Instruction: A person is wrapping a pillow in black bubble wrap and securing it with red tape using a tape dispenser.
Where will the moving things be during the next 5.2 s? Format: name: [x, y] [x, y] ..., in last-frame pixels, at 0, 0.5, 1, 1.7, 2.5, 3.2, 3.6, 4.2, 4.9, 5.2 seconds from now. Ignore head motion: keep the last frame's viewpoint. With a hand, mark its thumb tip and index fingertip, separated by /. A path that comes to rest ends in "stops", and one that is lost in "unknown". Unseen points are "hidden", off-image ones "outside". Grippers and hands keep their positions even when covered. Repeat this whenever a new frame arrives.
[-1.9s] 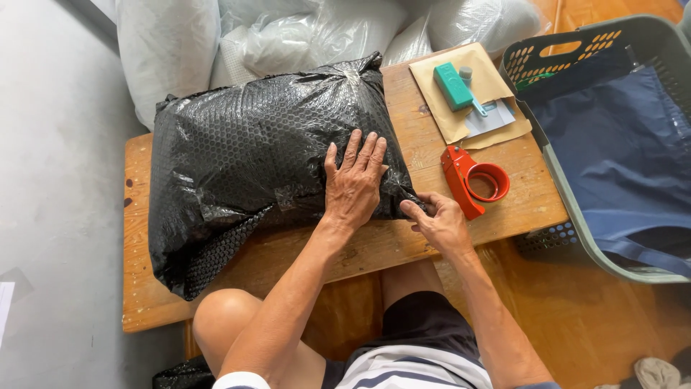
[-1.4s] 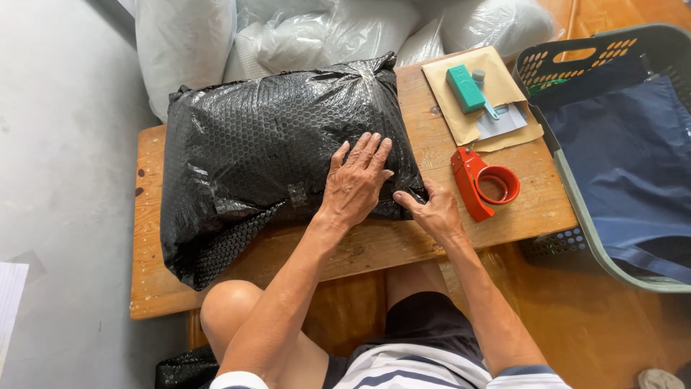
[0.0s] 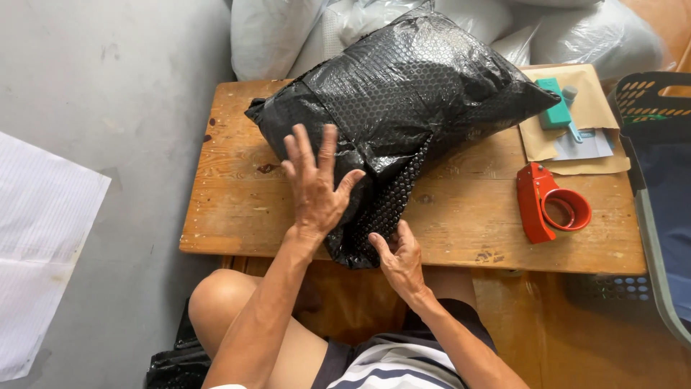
left hand: [365, 170]/[332, 124] [394, 181]/[385, 173] [388, 191]/[383, 181] [349, 249]/[319, 220] [354, 224]/[307, 198] [355, 227]/[318, 212] [354, 226]/[328, 217] [354, 228]/[323, 213] [362, 206]/[322, 172] [352, 231]/[356, 222]
right hand: [372, 236]/[382, 229] [361, 249]/[368, 250] [362, 252]/[380, 230] [378, 249]/[364, 242] [363, 259]/[366, 253] [369, 244]/[368, 243] [363, 250]/[367, 251] [364, 252]/[368, 251] [362, 252]/[366, 244] [365, 253]/[367, 240]

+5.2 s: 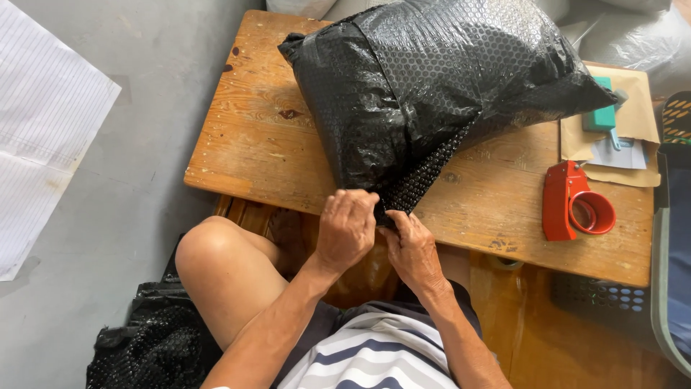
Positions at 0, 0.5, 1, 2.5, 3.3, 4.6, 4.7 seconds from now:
pillow wrapped in black bubble wrap: [431, 86] [430, 85] [428, 79] [425, 91] [420, 93] [409, 102] [414, 102]
left hand: [374, 204]/[380, 195] [366, 221]/[375, 195] [362, 212]/[359, 200] [347, 195]/[345, 199] [313, 175]/[309, 184] [320, 186]/[321, 195] [351, 203]/[349, 207]
right hand: [382, 229]/[386, 216] [377, 225]/[380, 215] [360, 207]/[364, 198] [430, 142]/[445, 123] [520, 95]/[579, 69] [509, 95]/[535, 74] [526, 82]/[542, 59]

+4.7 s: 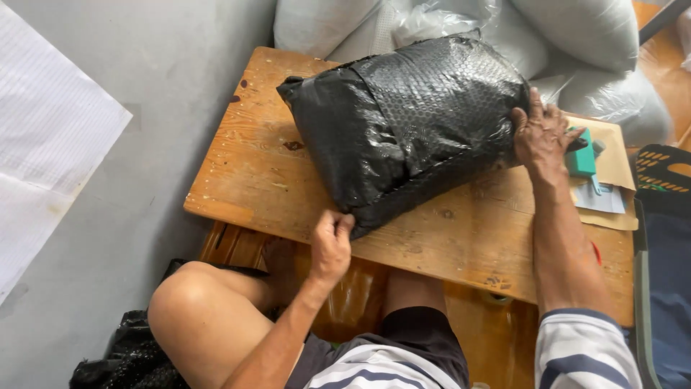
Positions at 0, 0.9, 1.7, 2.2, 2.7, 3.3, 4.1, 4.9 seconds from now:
pillow wrapped in black bubble wrap: [412, 124] [414, 111] [412, 110] [415, 113] [406, 112] stops
left hand: [349, 222]/[347, 225] [364, 234]/[362, 241] [372, 224]/[352, 224] [369, 225]/[343, 220] [373, 226]/[345, 218] [365, 233]/[357, 237] [374, 240]/[359, 230] [358, 228]/[347, 224]
right hand: [517, 110]/[532, 88] [362, 226]/[365, 224] [363, 227]/[361, 220] [407, 267]/[374, 232] [373, 238]/[376, 237] [361, 232]/[371, 224] [366, 238]/[376, 227] [365, 231]/[370, 224]

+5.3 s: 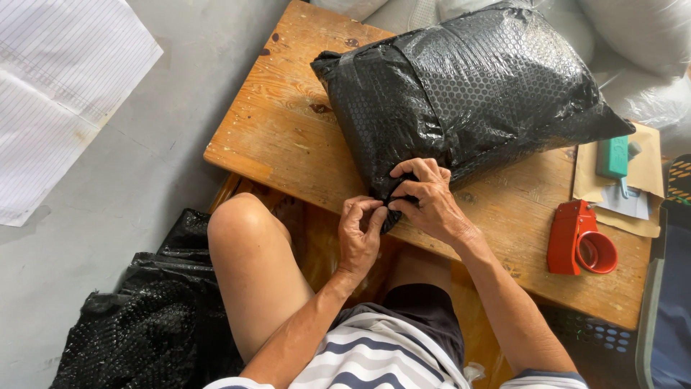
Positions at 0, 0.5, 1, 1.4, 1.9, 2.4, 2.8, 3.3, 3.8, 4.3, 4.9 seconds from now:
pillow wrapped in black bubble wrap: [460, 97] [466, 108] [458, 107] [458, 110] [458, 109] [452, 109] [467, 104] [442, 97] [435, 96] stops
piece of clear tape: hidden hidden hidden hidden [602, 322] [539, 279] [464, 227] [395, 199] [383, 197] stops
left hand: [387, 208]/[382, 206] [391, 216]/[387, 211] [391, 214]/[385, 213] [388, 215]/[377, 211] [390, 214]/[380, 215] [389, 207]/[375, 208] [407, 211]/[392, 209] [402, 204]/[387, 203] stops
right hand: [390, 205]/[397, 200] [387, 203]/[395, 194] [539, 309]/[537, 306] [602, 329]/[595, 320] [605, 330]/[612, 337] [615, 308]/[637, 311] [458, 232]/[479, 200] [410, 197]/[392, 157] [398, 187]/[359, 163] stops

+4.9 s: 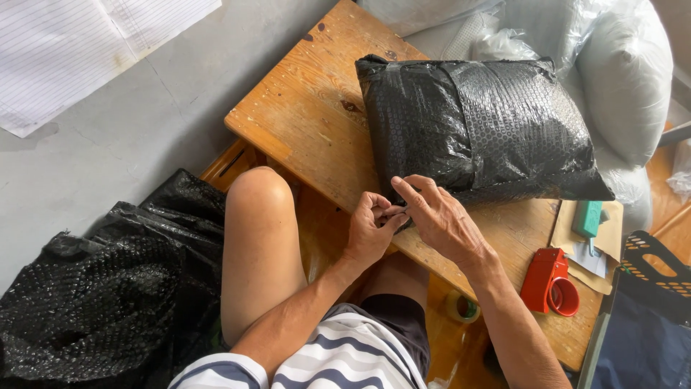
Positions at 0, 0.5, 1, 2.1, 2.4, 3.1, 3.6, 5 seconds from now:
piece of clear tape: [399, 209] [401, 206] [401, 207] [398, 214] [396, 215] [386, 205] stops
left hand: [407, 218]/[388, 207] [408, 220]/[388, 210] [404, 219]/[386, 206] [394, 221]/[403, 214] [386, 226]/[404, 218] [395, 218]/[372, 203] [393, 219]/[368, 205] [381, 200]/[372, 203]
right hand: [411, 206]/[394, 174] [413, 211]/[405, 173] [412, 212]/[406, 181] [407, 215]/[407, 195] [405, 215]/[407, 199] [397, 212]/[399, 186] [397, 210]/[402, 185] [386, 200]/[403, 183]

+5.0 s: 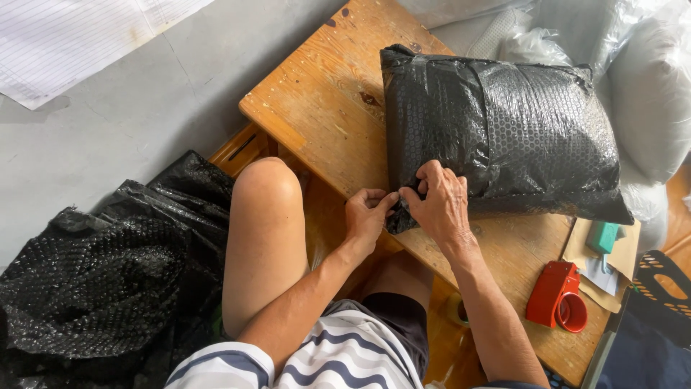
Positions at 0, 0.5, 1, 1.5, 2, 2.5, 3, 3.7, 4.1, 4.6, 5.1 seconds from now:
pillow wrapped in black bubble wrap: [499, 137] [496, 136] [499, 132] [503, 131] [508, 129] [512, 123] [504, 144] [479, 153] [482, 150] [574, 141] [495, 170]
left hand: [395, 193]/[385, 195] [403, 197]/[389, 195] [410, 206]/[404, 200] [421, 201]/[413, 190] [424, 191]/[412, 186] [411, 205]/[406, 176] [424, 206]/[396, 170] [356, 156]/[340, 147] [392, 78]/[388, 102] outside/[447, 21] [467, 155]/[470, 98]
right hand: [401, 193]/[420, 177] [401, 205]/[419, 180] [436, 186]/[444, 185] [433, 186]/[442, 182] [432, 186]/[441, 182] [431, 187]/[446, 174] [538, 183]/[583, 172] [591, 196]/[577, 202] [620, 164]/[584, 196] outside/[636, 181] [584, 226]/[611, 206]

